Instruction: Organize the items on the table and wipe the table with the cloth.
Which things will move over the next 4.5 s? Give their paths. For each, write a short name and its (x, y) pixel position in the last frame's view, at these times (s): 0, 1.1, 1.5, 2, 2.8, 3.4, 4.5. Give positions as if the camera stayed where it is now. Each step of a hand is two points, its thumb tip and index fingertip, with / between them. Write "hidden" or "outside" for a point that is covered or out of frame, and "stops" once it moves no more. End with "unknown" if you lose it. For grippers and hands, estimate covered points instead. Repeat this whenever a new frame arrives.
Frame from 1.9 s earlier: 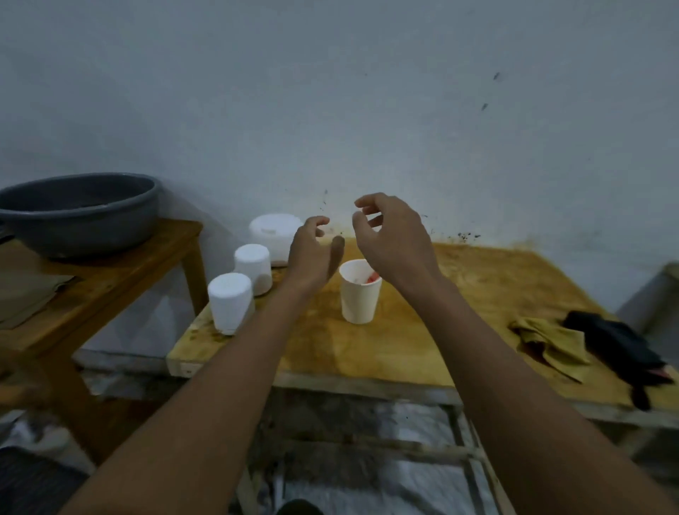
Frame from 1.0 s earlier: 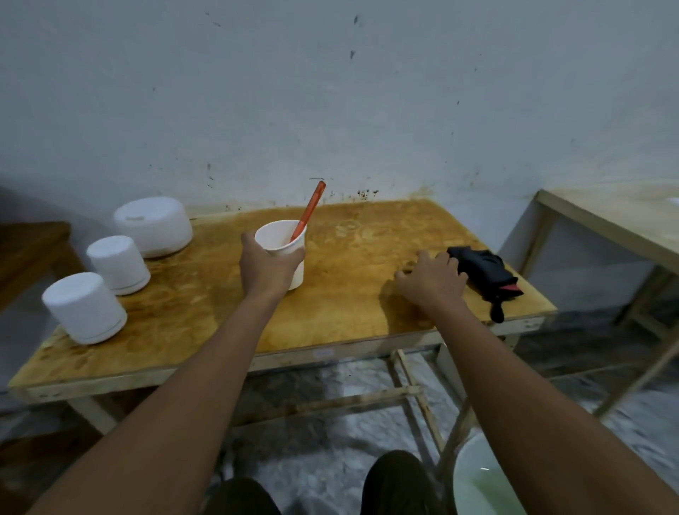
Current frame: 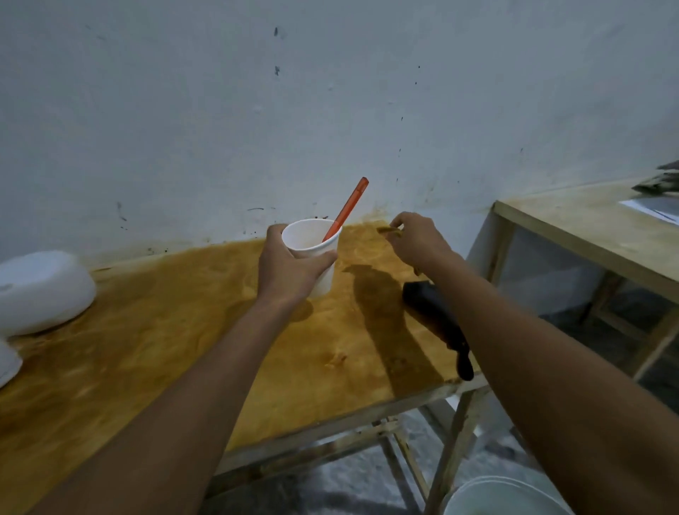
white paper cup with red stick: (313, 253) (343, 230) (373, 214) (383, 222) stops
yellow cloth: (390, 233) (385, 268) (391, 274) (387, 273) (398, 271) stops
black cloth: (437, 315) (437, 315) (437, 315) (437, 315) (437, 315) (431, 304) (293, 334)
left hand: (335, 248)/(290, 219) (360, 226)/(324, 202) (387, 210)/(356, 195) (397, 218)/(365, 204) (361, 272)/(327, 251) (355, 304)/(319, 288) (204, 358)/(190, 344)
right hand: (387, 229)/(391, 226) (393, 265)/(400, 270) (393, 261)/(396, 266) (388, 263)/(396, 265) (399, 258)/(410, 249) (437, 299)/(433, 288) (303, 338)/(289, 330)

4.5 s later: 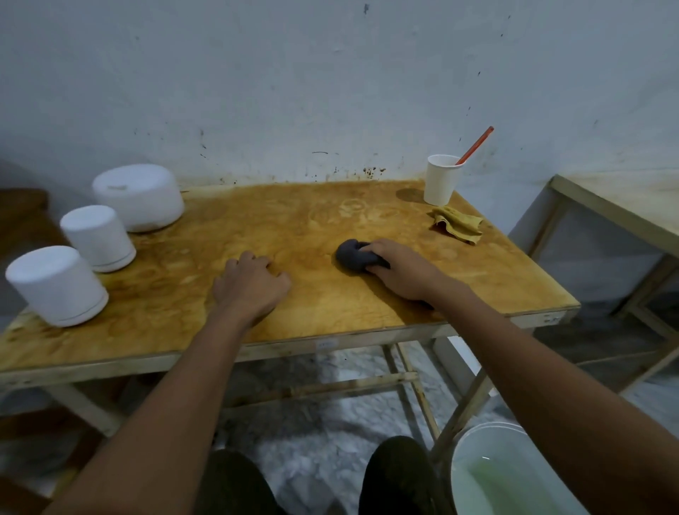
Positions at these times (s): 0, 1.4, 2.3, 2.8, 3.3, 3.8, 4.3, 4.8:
black cloth: (363, 258) (310, 322) (265, 257) (234, 246) (203, 292) (277, 245) (262, 322) (311, 267)
left hand: (286, 268)/(269, 258) (275, 276)/(272, 257) (212, 312)/(190, 291) (191, 325)/(161, 297) (185, 347)/(150, 307) (192, 347)/(152, 308) (198, 343)/(150, 308) (202, 341)/(158, 305)
right hand: (368, 265)/(356, 258) (320, 327)/(296, 315) (268, 265)/(257, 261) (235, 245)/(216, 233) (212, 300)/(190, 292) (277, 245)/(265, 233) (273, 334)/(249, 324) (314, 273)/(307, 260)

